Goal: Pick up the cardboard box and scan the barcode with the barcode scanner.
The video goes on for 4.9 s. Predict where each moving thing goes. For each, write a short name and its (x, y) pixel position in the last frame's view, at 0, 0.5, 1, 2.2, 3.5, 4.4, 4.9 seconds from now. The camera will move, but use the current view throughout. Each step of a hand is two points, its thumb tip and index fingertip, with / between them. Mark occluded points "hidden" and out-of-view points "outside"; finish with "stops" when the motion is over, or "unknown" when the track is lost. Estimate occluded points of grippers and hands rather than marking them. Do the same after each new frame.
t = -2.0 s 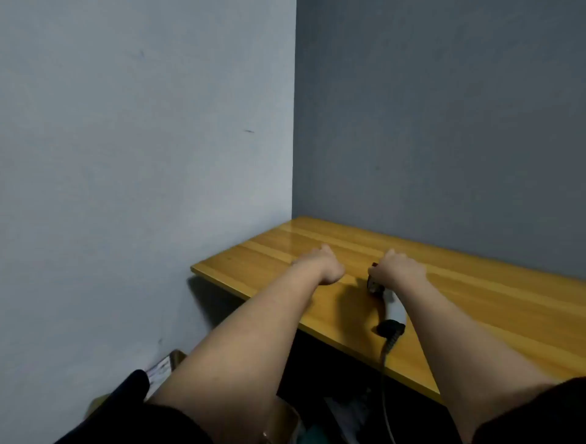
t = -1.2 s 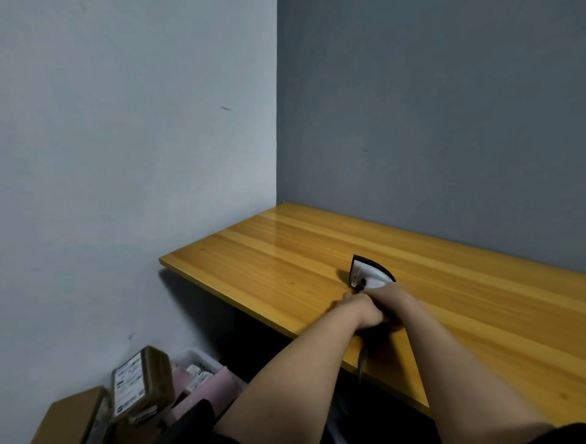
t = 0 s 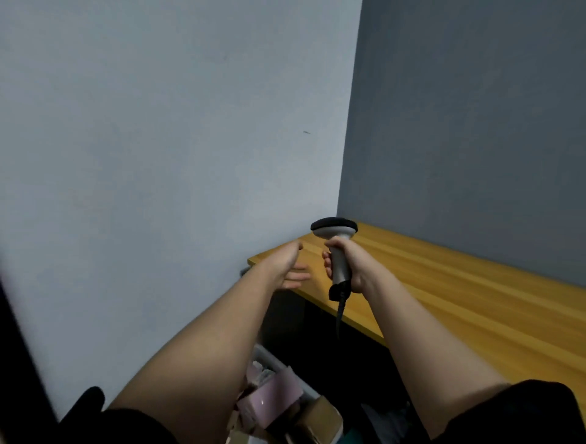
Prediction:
black and gray barcode scanner: (337, 241) (277, 277) (263, 340) (272, 416) (267, 363) (253, 366) (253, 364)
small cardboard box with blue-and-white label: hidden outside outside outside (224, 361) (210, 332) (210, 328)
left hand: (301, 244)/(304, 253) (222, 287)/(230, 290) (216, 365)/(220, 370) outside (220, 391)/(212, 380) (207, 363)/(193, 355) (208, 358)/(195, 349)
right hand: (322, 245)/(324, 252) (263, 285)/(268, 285) (255, 356)/(258, 352) (265, 434)/(268, 431) (256, 377)/(259, 375) (241, 381)/(247, 388) (244, 382)/(250, 389)

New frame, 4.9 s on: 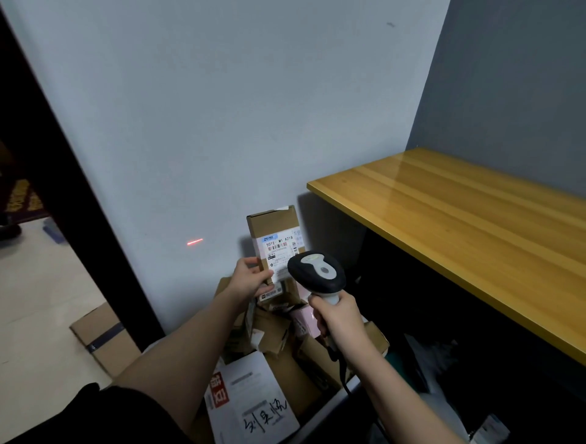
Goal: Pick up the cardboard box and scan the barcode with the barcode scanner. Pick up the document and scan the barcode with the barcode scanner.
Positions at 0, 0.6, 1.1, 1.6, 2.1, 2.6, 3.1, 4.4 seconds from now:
black and gray barcode scanner: (320, 284) (322, 282) (325, 279) (331, 284) (332, 296) (337, 302) (336, 304) (290, 341)
small cardboard box with blue-and-white label: (277, 244) (276, 243) (276, 249) (286, 296) (293, 318) (300, 314) (297, 314) (296, 353)
left hand: (273, 272)/(260, 262) (272, 270)/(259, 261) (272, 274)/(268, 269) (281, 320)/(280, 324) (288, 356)/(288, 353) (301, 355)/(300, 359) (296, 353)/(296, 357) (230, 405)/(227, 405)
right hand: (311, 298)/(318, 306) (310, 297)/(316, 302) (311, 292)/(317, 293) (319, 294)/(325, 289) (321, 305)/(327, 302) (325, 310)/(330, 308) (324, 313)/(330, 310) (282, 356)/(289, 350)

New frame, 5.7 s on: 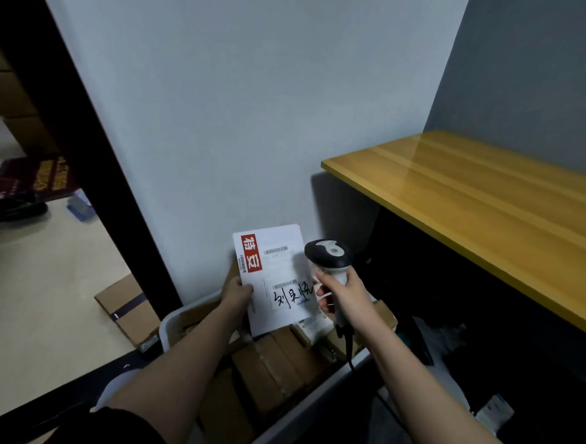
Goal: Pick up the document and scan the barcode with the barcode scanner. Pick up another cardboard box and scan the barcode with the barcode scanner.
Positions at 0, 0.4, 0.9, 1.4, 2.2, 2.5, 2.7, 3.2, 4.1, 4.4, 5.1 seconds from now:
black and gray barcode scanner: (332, 265) (344, 239) (346, 235) (346, 238) (335, 248) (321, 266) (316, 277) (311, 293) (312, 297) (307, 287) (306, 285)
white document envelope with red mark and handwriting: (276, 278) (287, 235) (290, 228) (287, 226) (281, 260) (274, 304) (270, 329) (267, 381) (267, 370) stops
cardboard box with green tape: (233, 275) (233, 275) (233, 275) (233, 275) (233, 275) (233, 275) (233, 275) (233, 275) (233, 275) (233, 275) (249, 267)
left hand: (248, 291)/(254, 277) (261, 250)/(270, 237) (265, 241)/(271, 230) (264, 239)/(270, 229) (252, 272)/(261, 260) (241, 309)/(255, 309) (237, 337)/(250, 332) (235, 377)/(245, 379) (241, 373)/(249, 372) (251, 331)/(245, 348) (266, 293)/(231, 269)
right hand: (315, 271)/(321, 267) (328, 248)/(335, 251) (330, 248)/(337, 254) (333, 252)/(337, 256) (324, 260)/(332, 254) (311, 275)/(320, 270) (307, 288)/(315, 282) (301, 302)/(309, 296) (303, 306)/(310, 301) (298, 298)/(305, 294) (299, 295)/(305, 289)

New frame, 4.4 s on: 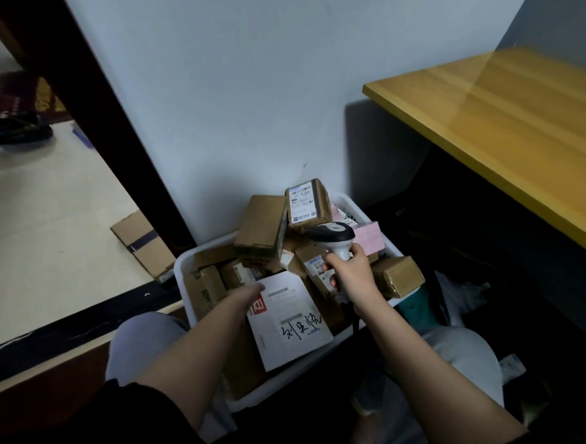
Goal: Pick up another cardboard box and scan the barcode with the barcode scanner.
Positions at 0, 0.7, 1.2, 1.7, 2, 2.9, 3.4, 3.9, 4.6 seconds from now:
black and gray barcode scanner: (335, 243) (332, 239) (338, 239) (354, 223) (381, 203) (407, 181) (406, 180) (403, 180) (398, 189)
cardboard box with green tape: (262, 229) (268, 216) (263, 222) (274, 208) (306, 182) (323, 153) (322, 152) (323, 153) (310, 170)
left hand: (269, 283)/(262, 297) (285, 243)/(247, 214) (275, 241)/(243, 219) (276, 230)/(241, 214) (306, 208)/(262, 181) (319, 193)/(284, 156) (320, 191)/(283, 152) (318, 196)/(279, 164) (307, 208)/(277, 183)
right hand: (325, 255)/(332, 250) (323, 250)/(331, 244) (329, 252)/(336, 245) (338, 231)/(343, 235) (362, 213)/(369, 220) (378, 190)/(386, 196) (377, 190)/(385, 198) (374, 192)/(382, 205) (370, 202)/(378, 213)

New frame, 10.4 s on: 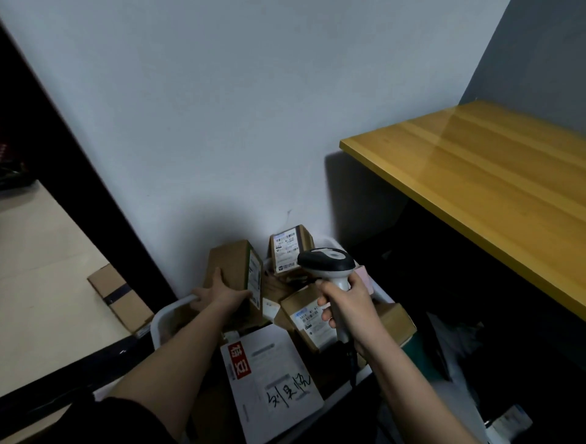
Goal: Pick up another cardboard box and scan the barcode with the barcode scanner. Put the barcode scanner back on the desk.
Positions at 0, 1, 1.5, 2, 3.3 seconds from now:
black and gray barcode scanner: (331, 273) (332, 279) (346, 256) (428, 208) outside
cardboard box with green tape: (234, 280) (247, 275) (246, 259) stops
left hand: (253, 291)/(217, 267) (263, 287)/(234, 266) (285, 258)/(292, 259) (421, 248)/(430, 249) outside
right hand: (317, 280)/(323, 277) (319, 287)/(327, 283) (332, 263)/(340, 258) (416, 209)/(410, 216) outside

